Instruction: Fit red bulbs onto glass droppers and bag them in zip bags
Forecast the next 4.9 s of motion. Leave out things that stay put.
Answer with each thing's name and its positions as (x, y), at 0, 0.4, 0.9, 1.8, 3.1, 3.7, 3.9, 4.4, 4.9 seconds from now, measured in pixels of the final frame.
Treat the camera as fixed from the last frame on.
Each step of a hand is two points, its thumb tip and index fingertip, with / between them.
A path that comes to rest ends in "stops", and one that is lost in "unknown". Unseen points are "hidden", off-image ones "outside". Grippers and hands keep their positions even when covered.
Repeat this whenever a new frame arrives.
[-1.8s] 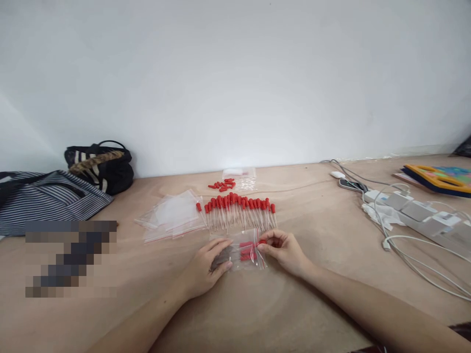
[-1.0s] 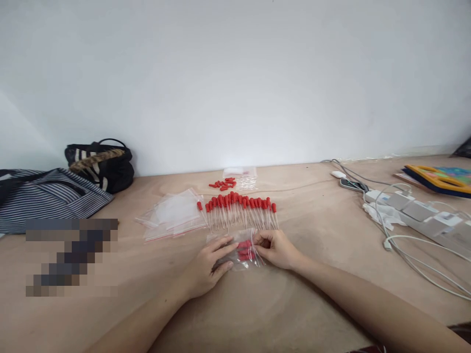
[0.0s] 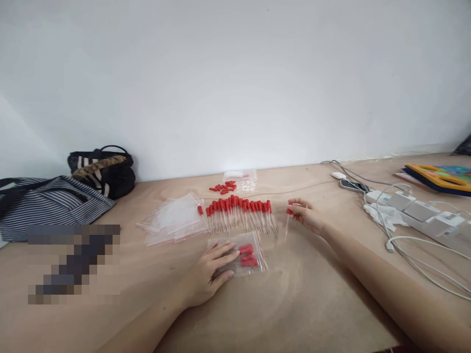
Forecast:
clear zip bag: (240, 254) (241, 252) (240, 253) (239, 256) (235, 282) (231, 274) (230, 275) (230, 272) (229, 281)
glass dropper with red bulb: (287, 223) (273, 227) (250, 243) (236, 248) hidden hidden hidden hidden hidden
left hand: (230, 271)/(242, 252) (229, 270)/(238, 247) (230, 271)/(238, 245) (231, 276)/(243, 253) (238, 250)/(241, 245) (238, 233)/(236, 239) (239, 234)/(238, 234) (231, 230)/(229, 223) (238, 239)/(235, 233)
right hand: (285, 206)/(286, 206) (282, 217)/(283, 216) (258, 240)/(259, 239) (252, 242)/(248, 239) (245, 246)/(249, 244) (245, 248)/(250, 254) (248, 247)/(249, 249) (250, 247)/(255, 256) (252, 249)/(256, 256)

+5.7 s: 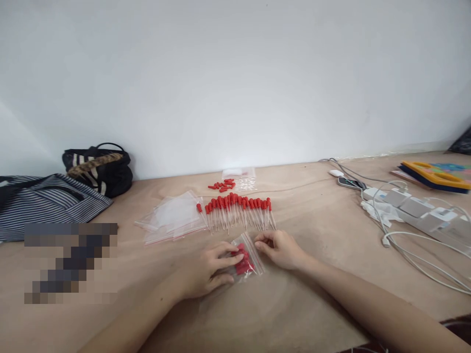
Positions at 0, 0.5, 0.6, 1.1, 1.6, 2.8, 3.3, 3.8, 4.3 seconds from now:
left hand: (233, 278)/(246, 260) (224, 266)/(245, 258) (224, 265)/(245, 258) (227, 265)/(246, 257) (226, 266)/(246, 257) (226, 263)/(245, 256) (226, 261)/(244, 255) (225, 261)/(243, 254) (231, 279)/(242, 258)
right hand: (257, 246)/(255, 249) (256, 246)/(251, 246) (256, 247)/(254, 246) (259, 244)/(257, 244) (260, 244)/(257, 245) (257, 257)/(253, 257) (256, 253)/(253, 253) (255, 262)/(253, 263) (250, 263)/(245, 263)

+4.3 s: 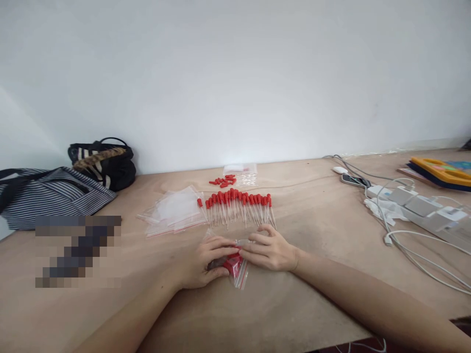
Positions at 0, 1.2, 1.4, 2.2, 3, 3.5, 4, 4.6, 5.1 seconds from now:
clear zip bag: (230, 259) (230, 237) (230, 237) (225, 237) (224, 238) (240, 240) (296, 192) (289, 198) (291, 197)
left hand: (229, 272)/(240, 253) (239, 252)/(241, 256) (239, 251)/(239, 257) (239, 254)/(238, 261) (238, 254)/(237, 264) (243, 282)/(246, 267) (233, 251)/(241, 242) (230, 247)/(235, 235) (182, 207)/(179, 204)
right hand: (248, 257)/(243, 257) (257, 232)/(257, 235) (258, 232)/(258, 236) (249, 240)/(249, 241) (251, 241)/(248, 242) (262, 231)/(256, 232) (307, 193)/(304, 194) (298, 206)/(303, 209) (268, 214)/(268, 215)

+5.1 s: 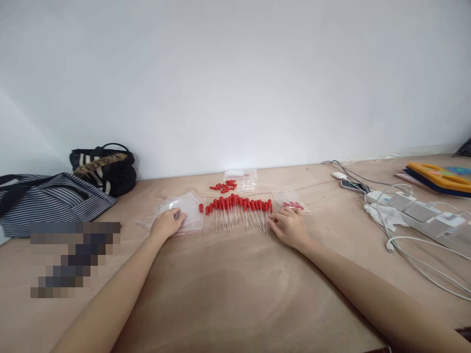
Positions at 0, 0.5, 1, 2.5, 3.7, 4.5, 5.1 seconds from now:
clear zip bag: (182, 210) (178, 207) (173, 203) (223, 300) (221, 261) stops
right hand: (270, 220)/(270, 221) (268, 223)/(267, 220) (268, 222)/(267, 222) (269, 224)/(267, 225) (259, 258)/(255, 255) (256, 276)/(247, 263) (259, 295)/(238, 266)

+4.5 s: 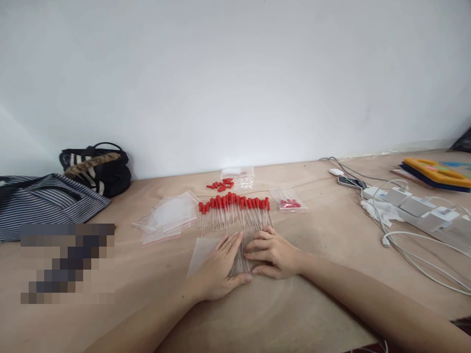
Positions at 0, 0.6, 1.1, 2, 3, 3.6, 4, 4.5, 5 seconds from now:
clear zip bag: (219, 261) (218, 259) (223, 250) stops
glass dropper with red bulb: hidden hidden hidden (271, 219) (244, 247) (234, 249) stops
glass dropper with red bulb: hidden hidden hidden hidden hidden (268, 214) (265, 214) (270, 219) (255, 241)
left hand: (253, 280)/(246, 236) (249, 273)/(243, 234) (241, 261)/(243, 231) (244, 260)/(241, 230) stops
right hand: (253, 275)/(244, 262) (256, 294)/(235, 266) (258, 274)/(240, 248) (280, 205)/(276, 206) (251, 246)/(252, 242) (271, 205)/(264, 201) (267, 205)/(263, 208) (278, 206)/(275, 210) (267, 233)/(261, 237)

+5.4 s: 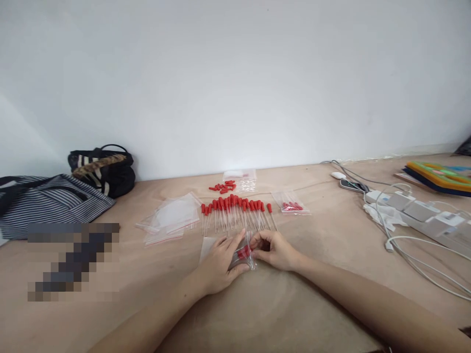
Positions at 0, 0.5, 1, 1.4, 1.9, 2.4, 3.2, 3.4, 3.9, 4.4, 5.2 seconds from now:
glass dropper with red bulb: (272, 217) (272, 217) (272, 217) (272, 219) (283, 233) (267, 233) (238, 250) stops
glass dropper with red bulb: hidden hidden hidden hidden hidden hidden hidden (263, 215) (261, 213) (270, 240) (249, 267)
left hand: (246, 267)/(247, 231) (232, 270)/(237, 245) (236, 270)/(239, 244) stops
right hand: (252, 255)/(249, 251) (250, 265)/(252, 258) (262, 240)/(261, 238) (268, 205)/(268, 209) (286, 206)/(283, 207) (278, 221)/(281, 222) (254, 240)/(252, 248) (264, 211)/(263, 212) (258, 198)/(261, 200) (279, 219)/(281, 225) (259, 270)/(255, 268)

